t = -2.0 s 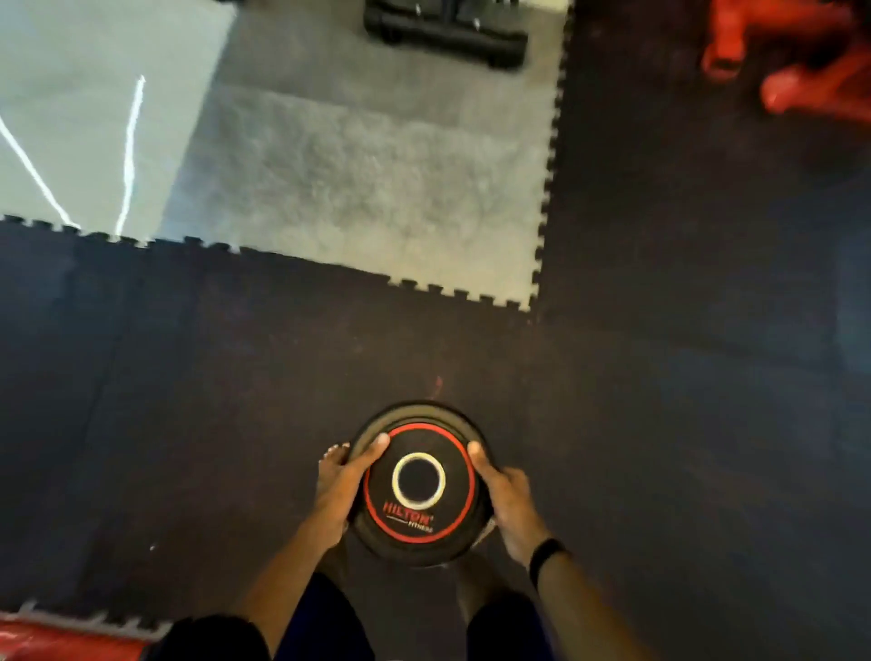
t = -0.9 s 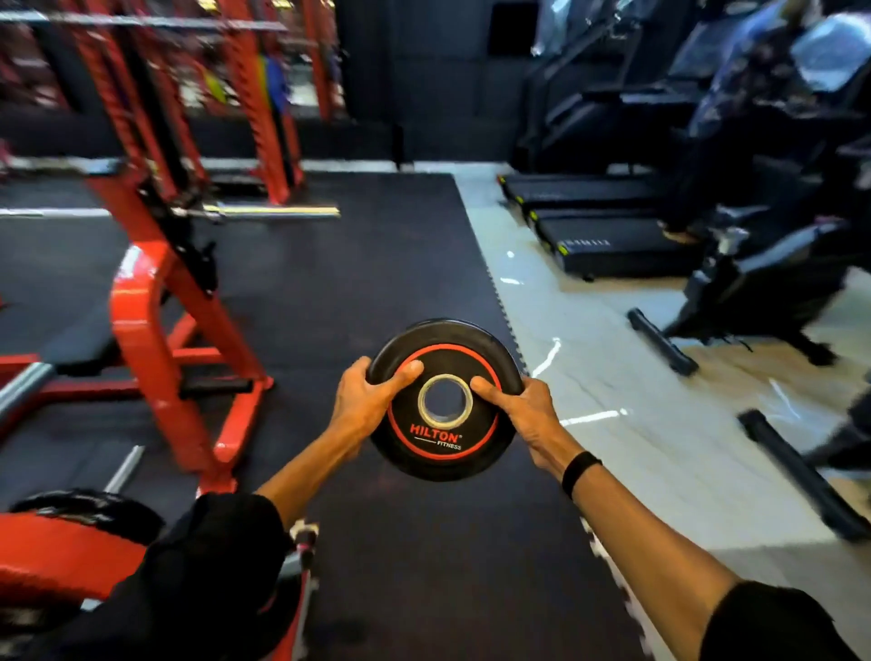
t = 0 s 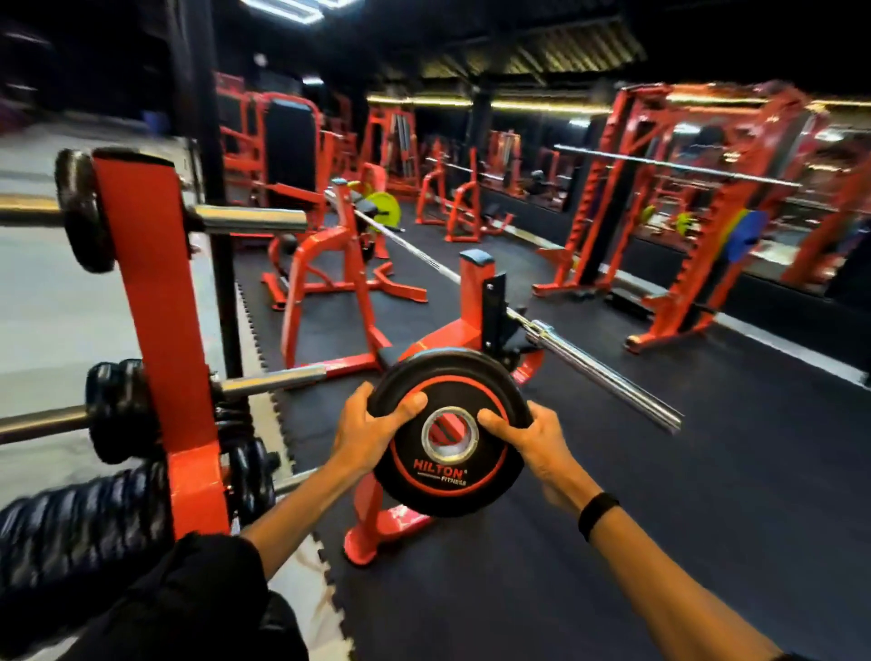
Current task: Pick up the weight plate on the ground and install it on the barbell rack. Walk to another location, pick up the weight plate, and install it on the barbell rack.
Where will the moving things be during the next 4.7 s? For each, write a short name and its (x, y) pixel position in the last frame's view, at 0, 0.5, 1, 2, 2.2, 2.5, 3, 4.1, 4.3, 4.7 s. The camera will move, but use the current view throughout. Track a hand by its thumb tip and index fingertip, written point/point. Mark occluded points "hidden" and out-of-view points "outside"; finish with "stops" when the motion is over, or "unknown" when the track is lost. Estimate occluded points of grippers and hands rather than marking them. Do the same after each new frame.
black weight plate with red ring: (449, 433) (384, 374) (365, 356) (325, 353) (326, 354) (316, 355) (241, 356) (245, 373) (245, 373) hidden
left hand: (422, 396)/(398, 403) (367, 343)/(342, 362) (350, 347)/(336, 364) (334, 371)/(315, 384) (339, 379)/(323, 387) (327, 380)/(311, 384) (253, 347)/(193, 363) (220, 472)/(166, 512) (136, 584)/(54, 660) outside
right hand: (481, 419)/(486, 406) (395, 346)/(392, 354) (366, 354)/(360, 349) (332, 356)/(316, 348) (331, 356)/(312, 348) (315, 356)/(296, 350) (237, 372)/(209, 338) (212, 459)/(196, 447) (147, 544)/(110, 527) outside

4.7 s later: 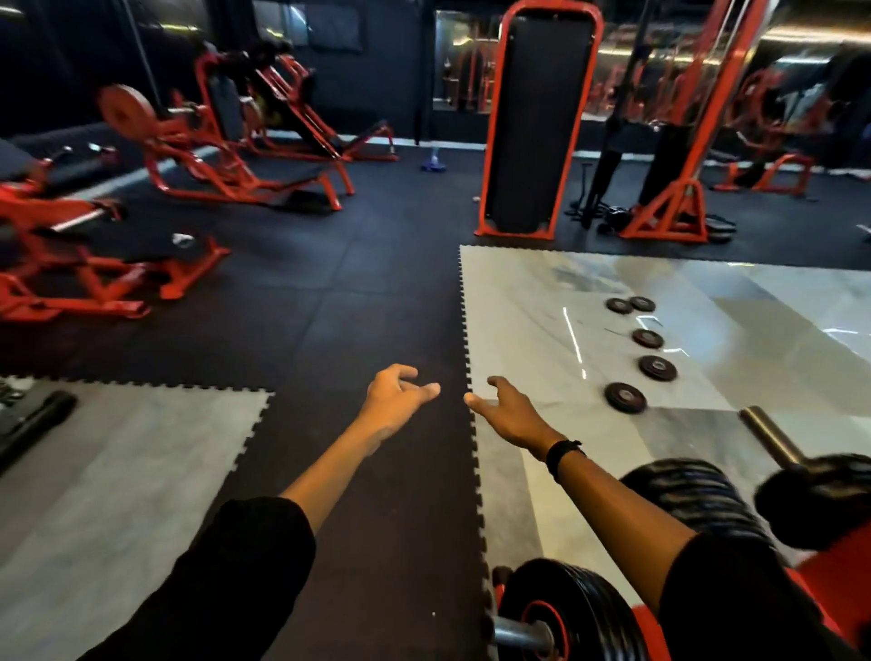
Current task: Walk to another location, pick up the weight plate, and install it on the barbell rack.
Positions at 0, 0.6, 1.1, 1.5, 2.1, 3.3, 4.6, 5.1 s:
left hand: (437, 382)/(418, 372) (479, 285)/(469, 282) (514, 255)/(509, 257) (524, 230)/(520, 233) (569, 215)/(565, 218) (657, 226)/(652, 230) (652, 309)/(644, 311) (649, 332)/(636, 334)
right hand: (463, 388)/(486, 372) (507, 285)/(522, 292) (537, 262)/(551, 273) (546, 238)/(559, 248) (591, 228)/(596, 238) (677, 225)/(683, 234) (664, 312)/(669, 323) (656, 334)/(658, 346)

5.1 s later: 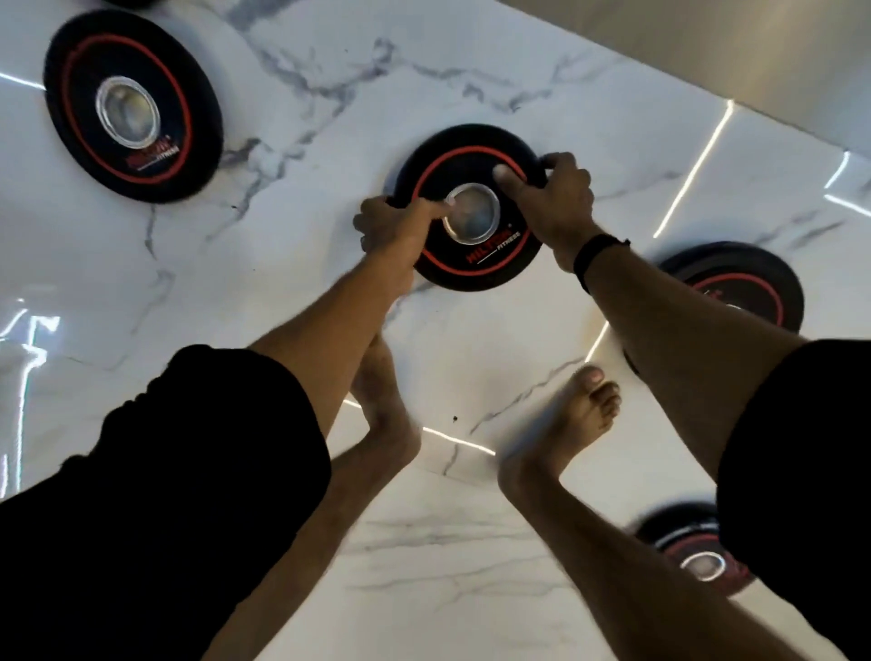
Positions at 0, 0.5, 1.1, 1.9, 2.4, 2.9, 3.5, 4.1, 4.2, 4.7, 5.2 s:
black weight plate with red ring: (471, 210) (527, 347) hidden hidden hidden hidden hidden hidden hidden hidden hidden
left hand: (460, 206)/(402, 209) (502, 351)/(454, 332) unknown
right hand: (485, 173)/(527, 180) (574, 346)/(600, 380) unknown

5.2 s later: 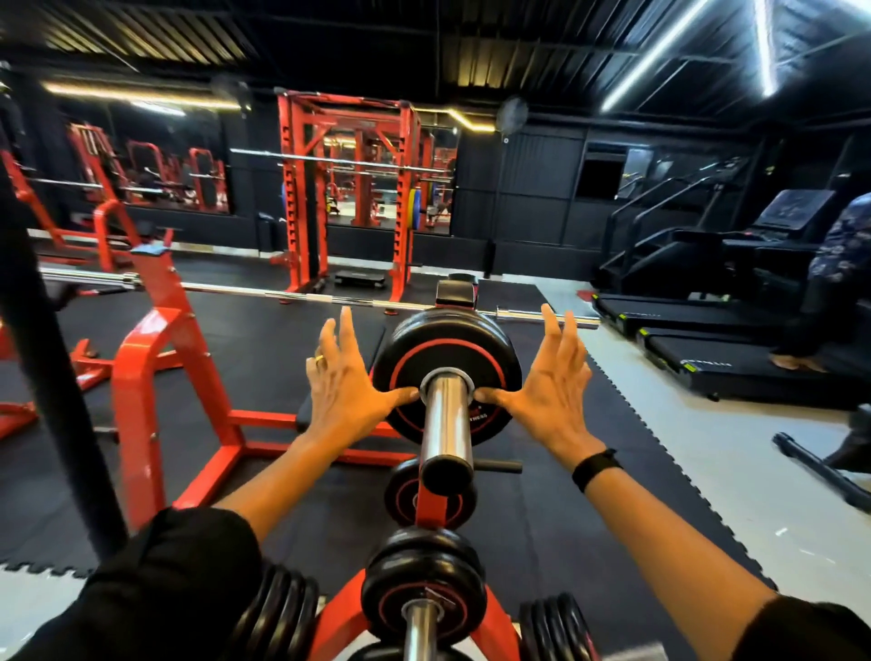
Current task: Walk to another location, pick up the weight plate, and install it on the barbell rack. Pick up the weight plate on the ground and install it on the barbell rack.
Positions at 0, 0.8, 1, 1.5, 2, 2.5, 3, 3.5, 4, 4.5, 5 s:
left hand: (421, 391)/(347, 310) (338, 512)/(317, 456) (134, 601)/(118, 550) unknown
right hand: (465, 391)/(539, 312) (367, 492)/(380, 501) (177, 579)/(207, 559) unknown

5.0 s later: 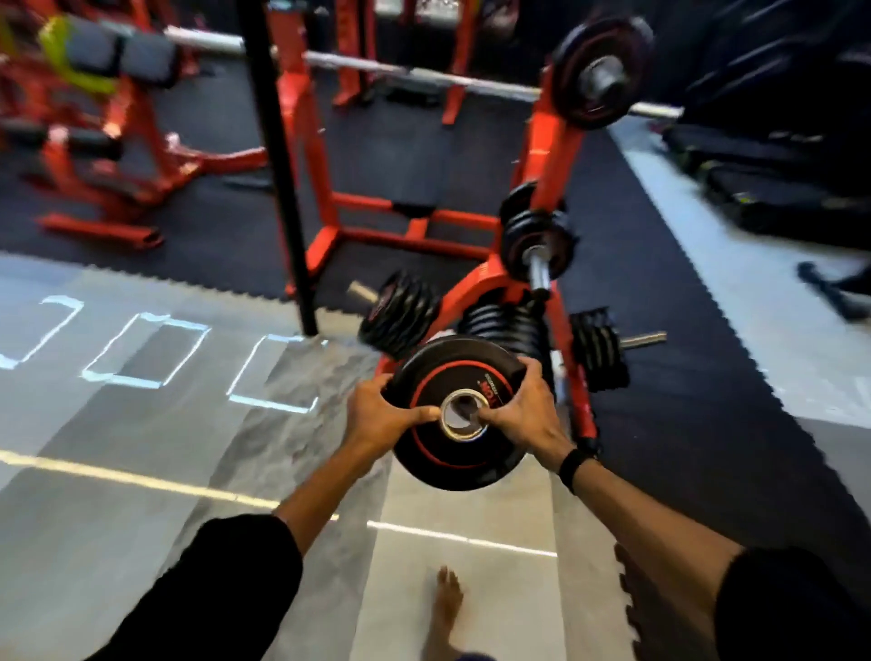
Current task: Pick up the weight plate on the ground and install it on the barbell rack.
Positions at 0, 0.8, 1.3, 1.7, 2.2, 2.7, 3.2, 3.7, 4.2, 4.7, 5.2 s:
black weight plate with red ring: (461, 413) (743, 348) (817, 306) (809, 272) (777, 207) (708, 175) (625, 155) (558, 155) (535, 177) (534, 177) (539, 188)
left hand: (441, 416)/(415, 393) (734, 337)/(706, 308) (812, 293)/(792, 275) (805, 258)/(783, 246) (782, 201)/(754, 199) (709, 169)/(687, 172) (631, 151)/(619, 157) (563, 157)/(564, 163) (542, 179)/(549, 189) (541, 187)/(551, 186) (546, 186)/(557, 200)
right hand: (468, 416)/(512, 364) (748, 353)/(817, 328) (821, 311)/outside (811, 272)/(845, 253) (778, 213)/(784, 194) (709, 166)/(692, 157) (616, 142)/(599, 145) (531, 139)/(535, 146) (510, 165)/(512, 176) (505, 171)/(513, 176) (527, 172)/(498, 194)

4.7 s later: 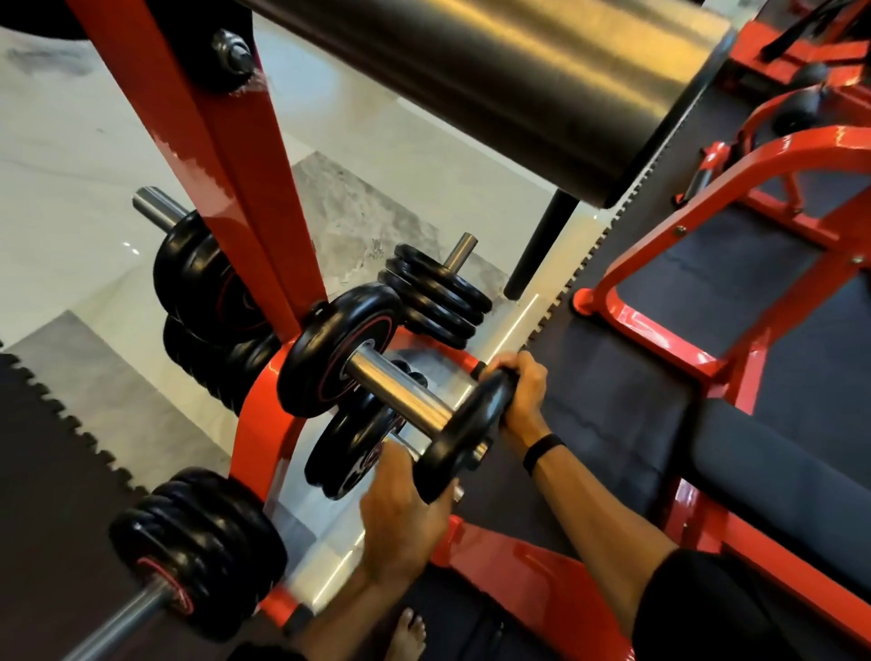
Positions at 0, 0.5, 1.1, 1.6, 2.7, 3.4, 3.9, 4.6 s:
black weight plate with red ring: (465, 435) (371, 357) (354, 364) (354, 364) hidden hidden hidden hidden
left hand: (455, 478)/(409, 462) (380, 395)/(290, 346) (84, 569)/(14, 475) unknown
right hand: (497, 351)/(480, 369) (390, 296)/(422, 293) (157, 437)/(285, 380) outside outside outside outside outside

